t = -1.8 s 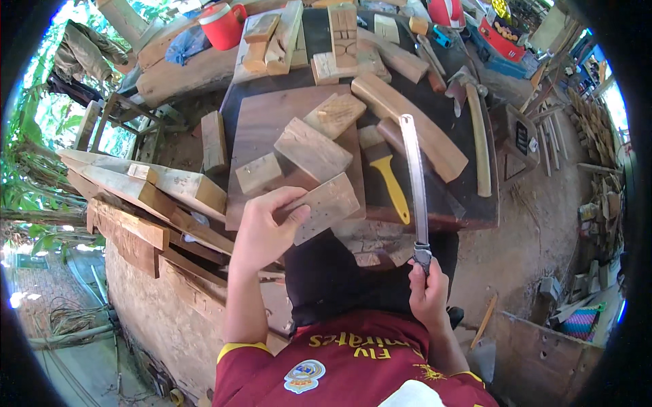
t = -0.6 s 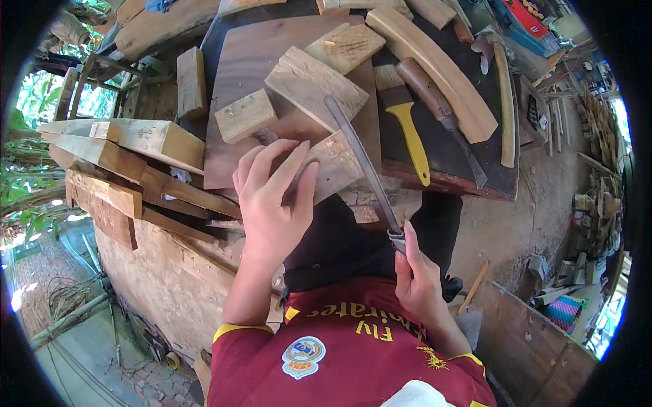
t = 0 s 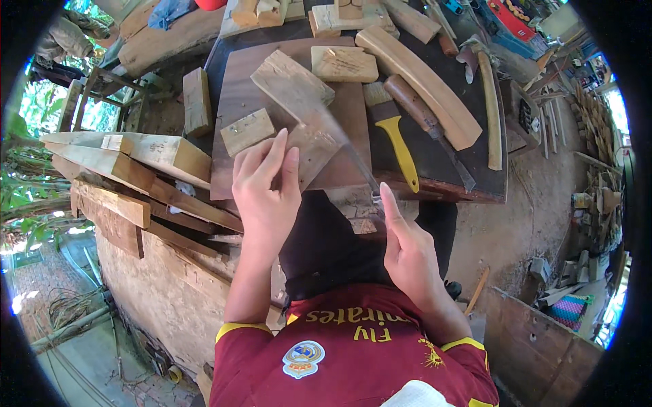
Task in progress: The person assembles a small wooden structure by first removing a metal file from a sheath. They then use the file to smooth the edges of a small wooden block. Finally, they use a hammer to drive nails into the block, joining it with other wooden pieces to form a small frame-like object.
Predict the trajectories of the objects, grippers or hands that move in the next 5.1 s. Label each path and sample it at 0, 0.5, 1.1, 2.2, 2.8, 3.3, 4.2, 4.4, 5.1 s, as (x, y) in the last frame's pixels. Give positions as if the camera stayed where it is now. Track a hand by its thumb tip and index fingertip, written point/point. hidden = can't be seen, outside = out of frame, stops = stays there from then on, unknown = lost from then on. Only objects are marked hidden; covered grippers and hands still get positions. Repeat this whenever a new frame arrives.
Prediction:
folding hand saw with black handle: (362, 173) (378, 210) (368, 193) (366, 160) (364, 165) (362, 163) (355, 159) (373, 217) (349, 154)
flat wooden block with nail holes: (306, 155) (319, 170) (323, 170) (332, 169) (333, 165) (332, 164) (337, 160) (336, 161) (333, 155)
thick greyish wooden block: (292, 84) (290, 88) (285, 83) (269, 65) stops
left hand: (295, 156)/(288, 138) (324, 192)/(317, 160) (328, 194)/(321, 162) (338, 191)/(335, 160) (334, 188)/(334, 156) stops
right hand: (392, 230)/(390, 187) (406, 280)/(403, 240) (403, 276)/(386, 226) (393, 248)/(382, 194) (389, 247)/(379, 197) (385, 247)/(377, 195) (373, 250)/(369, 197) (382, 285)/(382, 241) (365, 234)/(360, 181)

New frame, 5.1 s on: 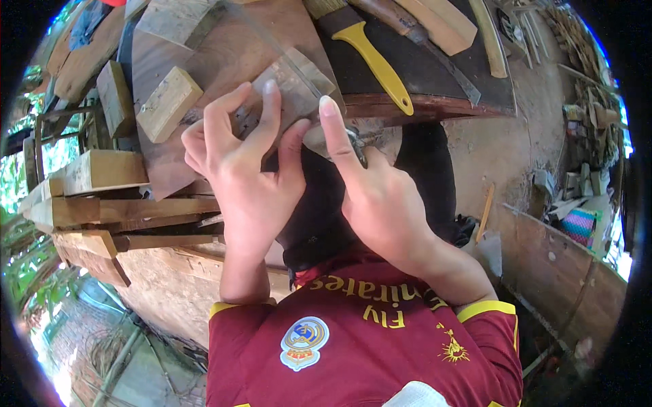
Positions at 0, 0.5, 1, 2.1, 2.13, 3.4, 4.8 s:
folding hand saw with black handle: (309, 86) (360, 148) (365, 135) (378, 104) (382, 105) (365, 120) (346, 105)
flat wooden block with nail holes: (285, 94) (281, 97) (283, 93) (286, 88) (291, 91) (313, 83) (332, 84)
left hand: (295, 133)/(283, 98) (293, 128)/(276, 91) (274, 128)/(272, 87) (279, 112)/(270, 87) (284, 114)/(273, 87) (327, 111)/(317, 80) (298, 61)/(264, 30)
right hand: (357, 182)/(331, 117) (401, 218)/(398, 184) (407, 198)/(411, 188) (409, 178)/(407, 166) (410, 180)/(408, 165) (399, 183)/(391, 141) (383, 175)/(384, 167)

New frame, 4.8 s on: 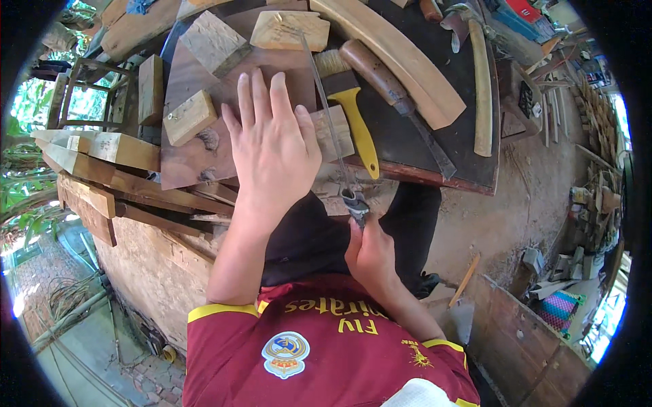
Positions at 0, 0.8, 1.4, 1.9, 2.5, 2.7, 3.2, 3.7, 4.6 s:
folding hand saw with black handle: (339, 153) (346, 145) (359, 182) (340, 136) (346, 159) (348, 170) (350, 169) (346, 151) (351, 162)
flat wooden block with nail holes: (321, 135) (328, 132) (328, 130) (325, 127) (326, 126) (326, 125) (326, 126) (329, 134) (334, 148)
right hand: (354, 222)/(357, 215) (348, 210)/(352, 204) (364, 244)/(368, 236) (346, 213)/(355, 202) (345, 214)/(354, 206) (349, 224)/(357, 217) (349, 225)/(357, 211) (344, 208)/(349, 198) (338, 207)/(336, 206)

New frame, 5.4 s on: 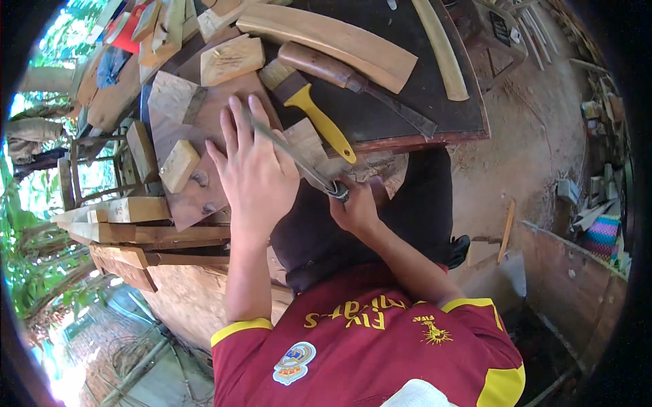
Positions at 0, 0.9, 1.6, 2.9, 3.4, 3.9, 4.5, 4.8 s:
folding hand saw with black handle: (311, 171) (328, 178) (347, 177) (349, 166) (361, 148) (366, 140) stops
flat wooden block with nail holes: (298, 147) (302, 143) (309, 145) (313, 143) (317, 142) stops
left hand: (276, 140)/(253, 101) (278, 133)/(254, 98) (283, 133)/(255, 98) (284, 129)/(261, 96) (289, 131)/(261, 97) stops
right hand: (330, 192)/(331, 181) (337, 195)/(337, 188) (339, 192)/(340, 190) (341, 184)/(345, 187) (343, 182)/(347, 179) (340, 175)/(343, 182) (344, 180)/(349, 183) (345, 181)/(352, 186)

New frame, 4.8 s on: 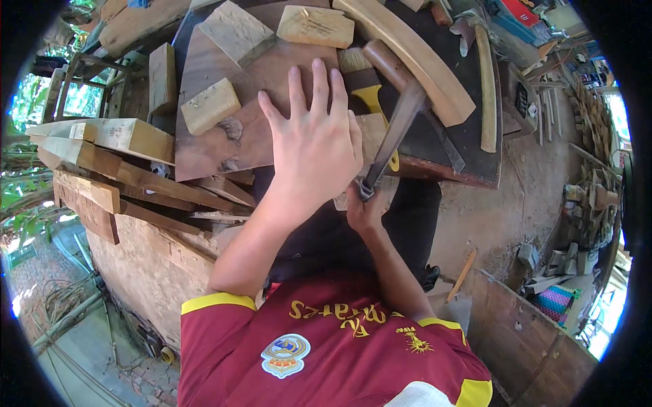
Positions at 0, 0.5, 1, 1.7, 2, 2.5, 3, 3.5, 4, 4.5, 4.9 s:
folding hand saw with black handle: (385, 153) (371, 176) (373, 159) (363, 178) (363, 178) (367, 164) (362, 176) (393, 194) (443, 209) (437, 208) (441, 213)
flat wooden block with nail holes: (364, 138) (366, 139) (363, 136) (363, 137) (365, 136) (360, 136) (359, 129) (317, 128) stops
small pale wooden block with nails: (210, 106) (210, 106) (210, 106) (210, 106) (210, 106) (210, 106) (210, 106) (200, 119) stops
left hand: (345, 116)/(332, 74) (347, 117)/(333, 74) (346, 119)/(331, 75) (346, 117)/(333, 73) (345, 117)/(332, 73) (342, 115)/(329, 72) (339, 111)/(327, 71) (248, 203)/(246, 184) (271, 282)/(278, 283) stops
right hand: (349, 184)/(352, 191) (349, 182)/(350, 184) (343, 182)/(346, 175) (345, 184)/(348, 185) (345, 182)/(348, 184) (352, 185)/(352, 183) (355, 191)/(355, 187) (369, 189)/(367, 192) (402, 200)/(405, 210) (395, 200)/(401, 214) (402, 204)/(407, 217)

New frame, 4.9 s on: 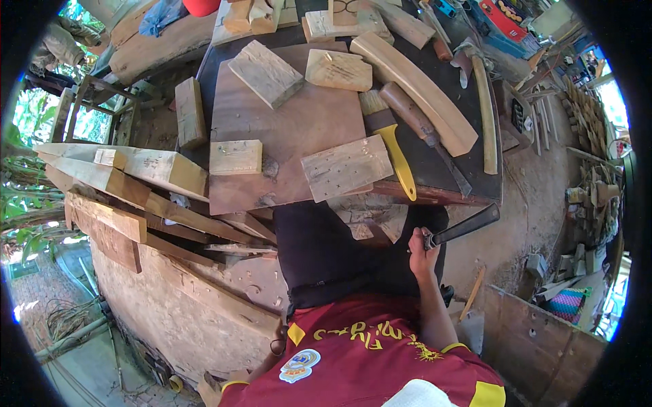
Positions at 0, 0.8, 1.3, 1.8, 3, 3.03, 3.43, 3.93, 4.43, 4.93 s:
folding hand saw with black handle: (450, 233) (447, 228) (430, 211) (459, 168) (461, 126) (459, 126) (435, 108) (470, 122) (486, 85) (427, 15)
left hand: (285, 314)/(293, 316) (280, 315)/(290, 317) (256, 304)/(262, 308) (341, 201)/(342, 172) (458, 198)/(463, 181) (458, 199)/(464, 182) (447, 184)/(446, 183) (315, 165)/(314, 150) (422, 152)/(429, 134) (277, 215)/(252, 186)
right hand: (414, 229)/(419, 241) (412, 228)/(416, 241) (407, 235)/(410, 236) (466, 229)/(456, 223) (479, 181)/(453, 201) (479, 185)/(454, 207) (447, 203)/(438, 202) (482, 140)/(486, 132) (500, 120)/(502, 118) (446, 40)/(446, 35)

